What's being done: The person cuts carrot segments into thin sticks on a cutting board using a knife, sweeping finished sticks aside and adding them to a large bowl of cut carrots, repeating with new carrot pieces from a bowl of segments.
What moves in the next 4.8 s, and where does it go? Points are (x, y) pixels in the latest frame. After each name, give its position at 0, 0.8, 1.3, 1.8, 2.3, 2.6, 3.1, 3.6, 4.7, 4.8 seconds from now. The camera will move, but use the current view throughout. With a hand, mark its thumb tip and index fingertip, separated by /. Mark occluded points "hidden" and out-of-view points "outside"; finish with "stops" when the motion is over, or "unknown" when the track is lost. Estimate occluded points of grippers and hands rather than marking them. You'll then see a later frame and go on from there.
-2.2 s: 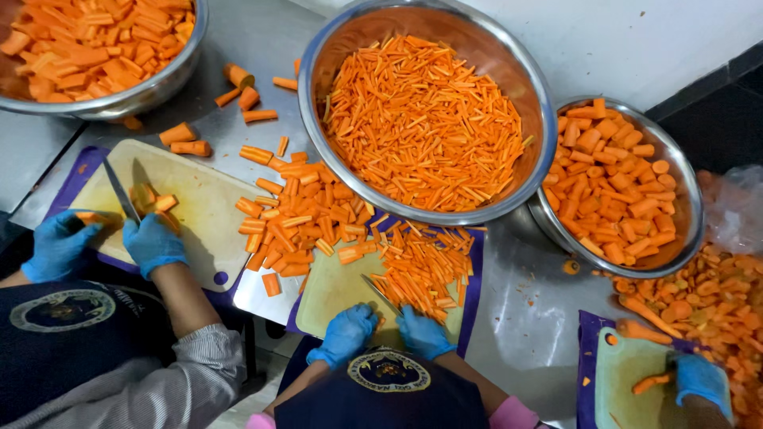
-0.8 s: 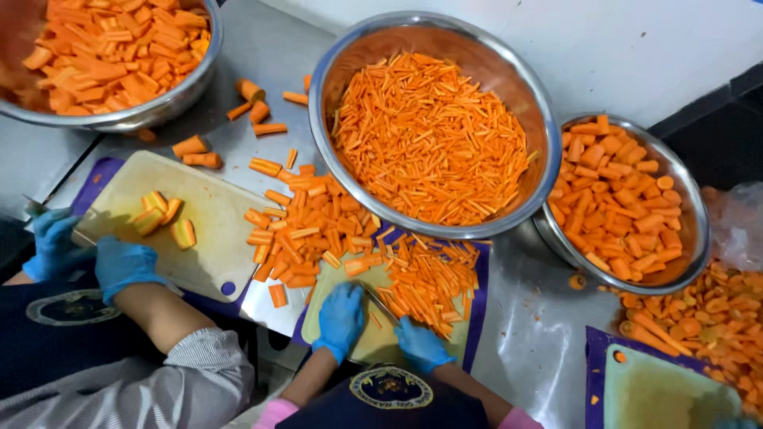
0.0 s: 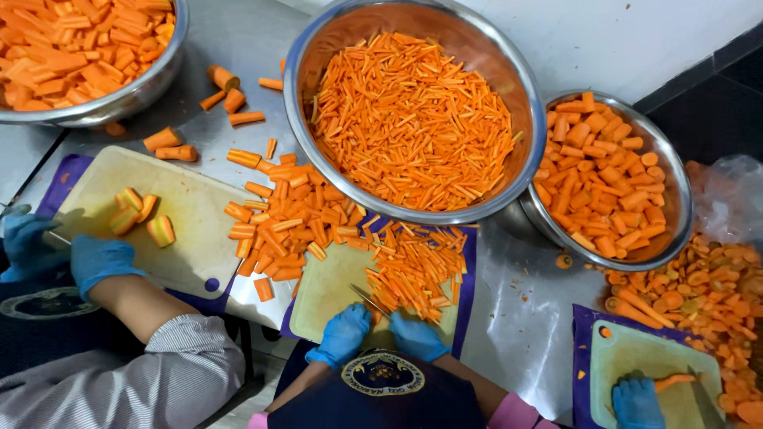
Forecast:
small kitchen knife: (371, 300) (369, 318) (387, 315) (385, 275) (354, 262) (360, 270) (357, 309) (363, 306) (355, 301) (354, 300)
carrot slice: (377, 316) (377, 327) (397, 321) (393, 276) (367, 266) (365, 266) (365, 304) hidden hidden hidden
left hand: (372, 319)/(367, 314) (375, 334)/(371, 328) (395, 333)/(392, 329) (392, 286)/(390, 282) (364, 280)/(364, 273) (359, 279)/(360, 271) (342, 301)/(343, 293) (317, 250)/(321, 240) (363, 318)/(361, 311) (363, 319)/(361, 310)
right hand: (389, 326)/(394, 319) (392, 338)/(391, 329) (413, 340)/(411, 325) (408, 295)/(406, 282) (375, 283)/(376, 276) (382, 288)/(383, 283) (369, 323)/(374, 318) (380, 322)/(383, 314) (372, 326)/(375, 320) (373, 324)/(375, 317)

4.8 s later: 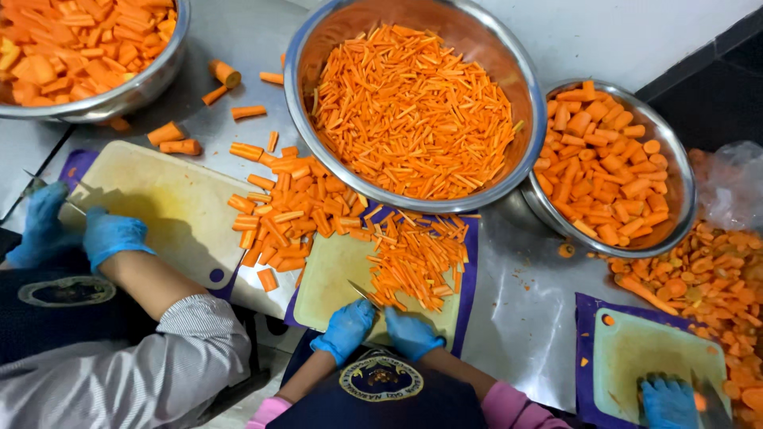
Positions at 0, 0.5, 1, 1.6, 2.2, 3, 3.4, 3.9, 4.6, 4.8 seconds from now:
small kitchen knife: (366, 296) (376, 276) (375, 272) (407, 238) (412, 241) (426, 237) (436, 240) (433, 233) (426, 230) (421, 230)
pile of thin carrot sticks: (418, 257) (423, 244) (508, 177) stops
carrot slice: (377, 300) (382, 283) hidden hidden hidden hidden hidden hidden hidden hidden
left hand: (377, 315)/(375, 306) (375, 292)/(376, 285) (372, 199)/(374, 192) (404, 255)/(403, 251) (418, 247)/(415, 247) (396, 233)/(397, 223) (363, 215)/(360, 204) (364, 203)/(362, 204) (423, 245)/(420, 234) (421, 228)/(417, 229)
right hand: (388, 320)/(390, 312) (390, 298)/(397, 292) (392, 291)/(396, 285) (421, 260)/(425, 251) (434, 264)/(435, 259) (441, 259)/(444, 254) (449, 260)/(452, 252) (448, 251)/(450, 246) (442, 251)/(444, 243) (440, 252)/(442, 244)

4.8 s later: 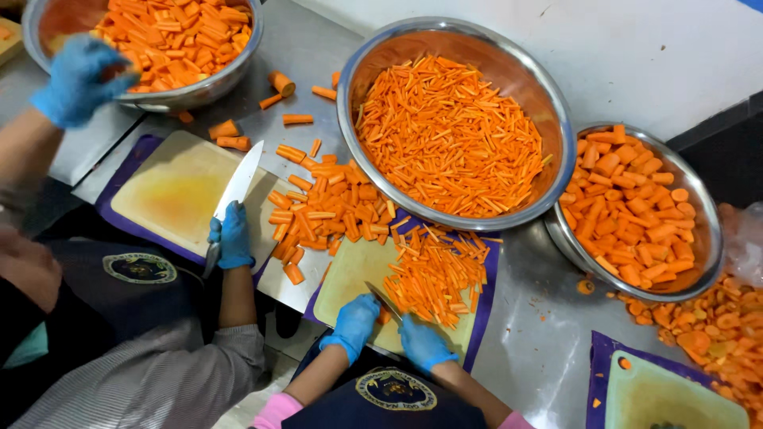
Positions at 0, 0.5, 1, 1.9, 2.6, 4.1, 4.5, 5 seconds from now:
carrot slice: (384, 315) (386, 324) (391, 321) (396, 321) (393, 318) (386, 320) (388, 329) (386, 326)
left hand: (380, 303)/(378, 302) (382, 310)/(380, 309) (385, 316)/(385, 314) (388, 327)/(388, 323) (384, 329)/(382, 323) (384, 315)/(380, 309) (381, 320)/(378, 318) (375, 320)/(372, 321)

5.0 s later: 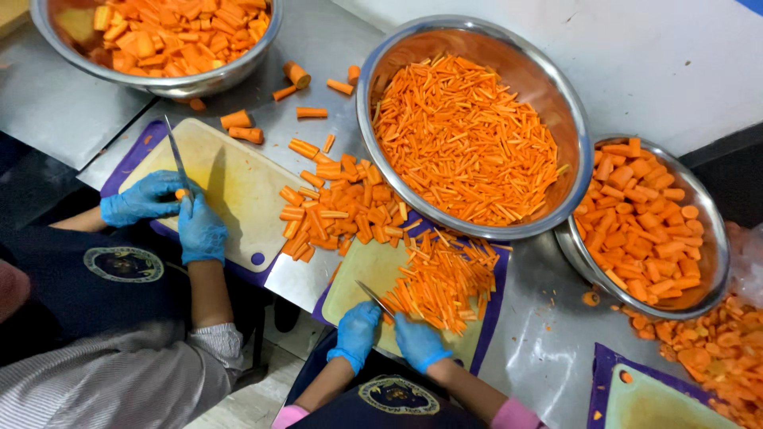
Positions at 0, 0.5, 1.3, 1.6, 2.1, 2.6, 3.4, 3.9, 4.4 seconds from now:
small kitchen knife: (376, 299) (375, 304) (396, 287) (397, 296) (393, 290) (387, 294) (384, 296) (382, 299) (387, 295)
carrot slice: hidden hidden hidden hidden (362, 253) (385, 306) (388, 313) stops
left hand: (378, 309)/(376, 310) (377, 316)/(374, 315) (309, 220)/(312, 204) (317, 220)/(321, 199) (354, 260)/(354, 253) (379, 298)/(378, 296) (381, 301)/(380, 296) (377, 304)/(379, 303) (353, 273)/(355, 264)
right hand: (394, 327)/(398, 319) (395, 329)/(398, 323) (407, 310)/(416, 306) (405, 323)/(414, 318) (405, 314)/(411, 307) (400, 321)/(404, 315) (397, 324)/(401, 317) stops

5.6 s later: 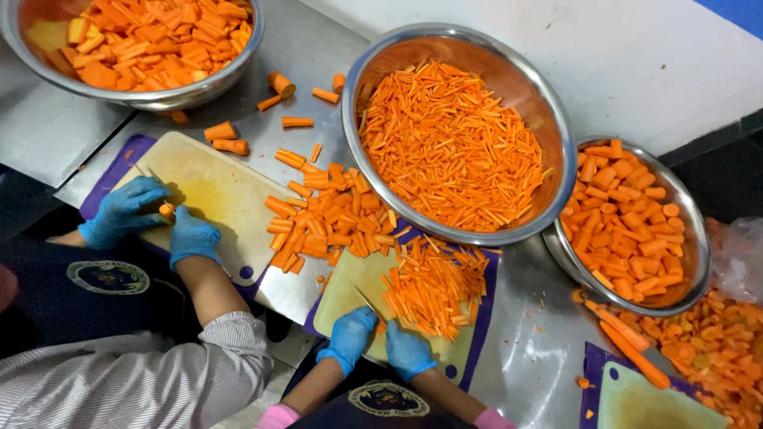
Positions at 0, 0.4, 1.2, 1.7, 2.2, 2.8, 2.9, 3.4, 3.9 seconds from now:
small kitchen knife: (371, 305) (371, 302) (366, 319) (388, 300) (324, 278) (373, 304) stops
carrot slice: (380, 327) (380, 327) (372, 313) hidden hidden hidden hidden hidden hidden
carrot slice: hidden hidden hidden (362, 293) (369, 298) (378, 304) (379, 304) (376, 309) (372, 320)
left hand: (374, 318)/(375, 314) (374, 319)/(375, 317) (329, 266)/(329, 254) (361, 299)/(364, 285) (364, 322)/(366, 315) (375, 309)/(370, 308) (377, 313)/(371, 309) (373, 319)/(371, 317) (339, 283)/(339, 272)
right hand: (392, 334)/(395, 327) (384, 332)/(387, 321) (382, 341)/(389, 331) (398, 328)/(403, 320) (350, 306)/(358, 294) (385, 336)/(391, 321) (385, 334)/(391, 324) (380, 331)/(384, 323) (380, 328)/(387, 321)

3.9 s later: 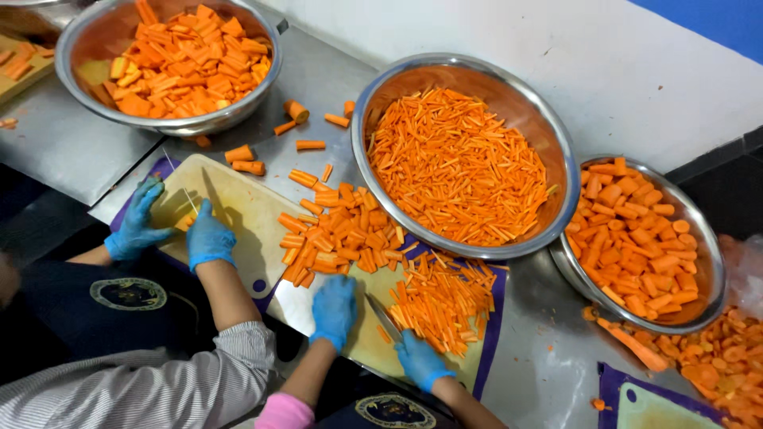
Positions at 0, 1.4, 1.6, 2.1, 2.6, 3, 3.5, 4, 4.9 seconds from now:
small kitchen knife: (384, 318) (394, 319) (395, 320) (370, 322) (369, 322) (369, 336) (396, 318) (396, 326) (380, 330)
carrot slice: hidden (367, 339) (375, 334) (382, 327) (380, 327) (374, 329) hidden hidden hidden
left hand: (352, 295)/(353, 285) (368, 340)/(364, 329) (376, 333)/(371, 321) (374, 333)/(374, 327) (371, 334)/(374, 328) (338, 287)/(335, 269) (332, 256)/(331, 252) (375, 360)/(377, 345) (381, 340)/(378, 341)
right hand: (393, 342)/(400, 336) (404, 346)/(411, 343) (407, 346)/(413, 341) (389, 352)/(392, 346) (381, 345)/(386, 335) (386, 359)/(393, 352) (407, 344)/(413, 338) (403, 352)/(408, 341) (397, 355)/(400, 345)

